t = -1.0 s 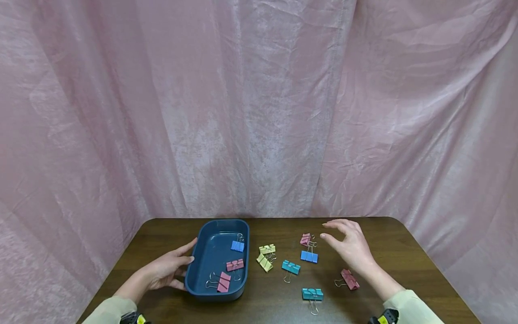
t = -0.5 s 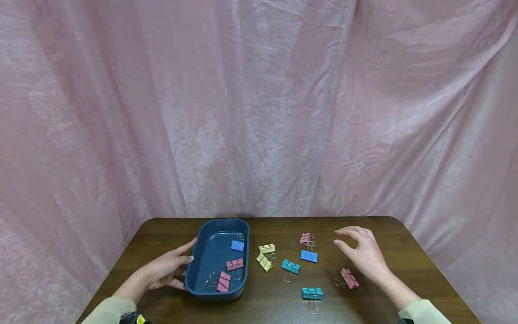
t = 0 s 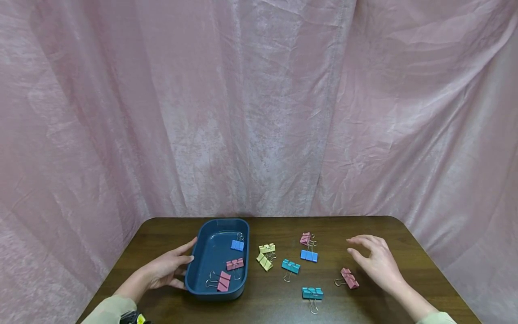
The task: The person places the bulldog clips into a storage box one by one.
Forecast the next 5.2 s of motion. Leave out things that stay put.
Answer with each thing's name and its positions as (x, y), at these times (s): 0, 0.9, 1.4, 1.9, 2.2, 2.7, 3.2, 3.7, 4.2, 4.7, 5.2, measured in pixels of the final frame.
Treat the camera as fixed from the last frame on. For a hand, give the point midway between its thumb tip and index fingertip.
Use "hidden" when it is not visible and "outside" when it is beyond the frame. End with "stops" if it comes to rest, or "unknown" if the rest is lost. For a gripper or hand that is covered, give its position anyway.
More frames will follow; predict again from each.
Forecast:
right hand: (345, 244) (356, 256) (350, 268) (344, 273) (341, 273) (341, 275) (340, 274) (340, 275) (340, 276) (341, 276) (341, 271)

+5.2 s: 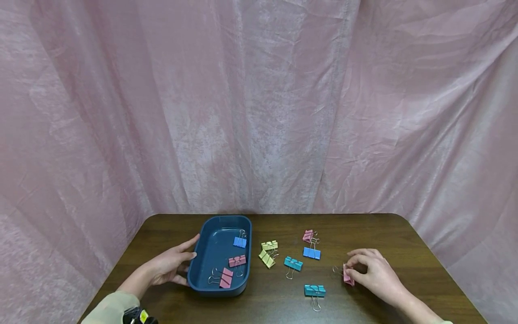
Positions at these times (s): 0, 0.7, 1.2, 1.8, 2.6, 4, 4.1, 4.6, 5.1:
pink bulldog clip: (348, 274) (344, 265) (345, 260) (347, 248) (345, 235) (316, 232) (313, 232) (305, 228) (290, 226)
right hand: (344, 270) (340, 261) (342, 256) (345, 244) (342, 231) (313, 229) (311, 229) (303, 226) (288, 223)

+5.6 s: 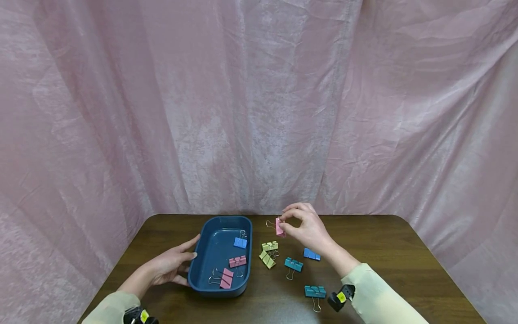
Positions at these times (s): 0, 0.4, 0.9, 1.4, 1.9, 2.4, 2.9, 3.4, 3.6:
pink bulldog clip: (280, 226) (272, 227) (262, 226) (255, 227) (251, 228) (248, 228) (242, 234) (239, 236) (237, 237)
right hand: (278, 223) (270, 223) (260, 222) (253, 223) (248, 224) (244, 224) (237, 230) (235, 232) (232, 232)

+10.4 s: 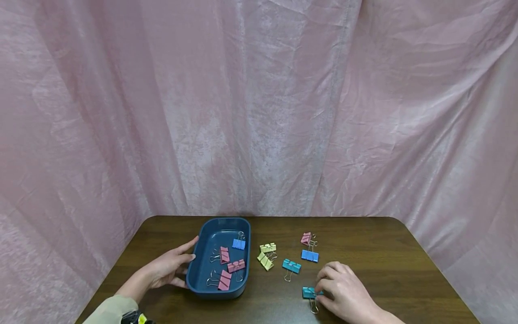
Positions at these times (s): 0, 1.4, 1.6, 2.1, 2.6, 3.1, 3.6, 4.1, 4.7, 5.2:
teal bulldog clip: (312, 293) (316, 289) (316, 288) (318, 281) (318, 270) (318, 264) (317, 253) (316, 243) (311, 231) (301, 223)
right hand: (313, 294) (317, 281) (316, 279) (319, 272) (320, 263) (318, 255) (320, 245) (316, 234) (312, 221) (303, 215)

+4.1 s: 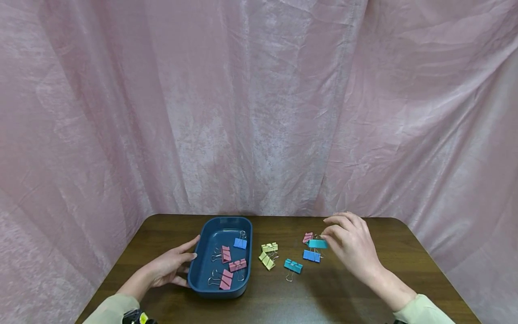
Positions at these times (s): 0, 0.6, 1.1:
teal bulldog clip: (318, 244) (313, 231) (304, 223)
right hand: (319, 235) (314, 221) (305, 215)

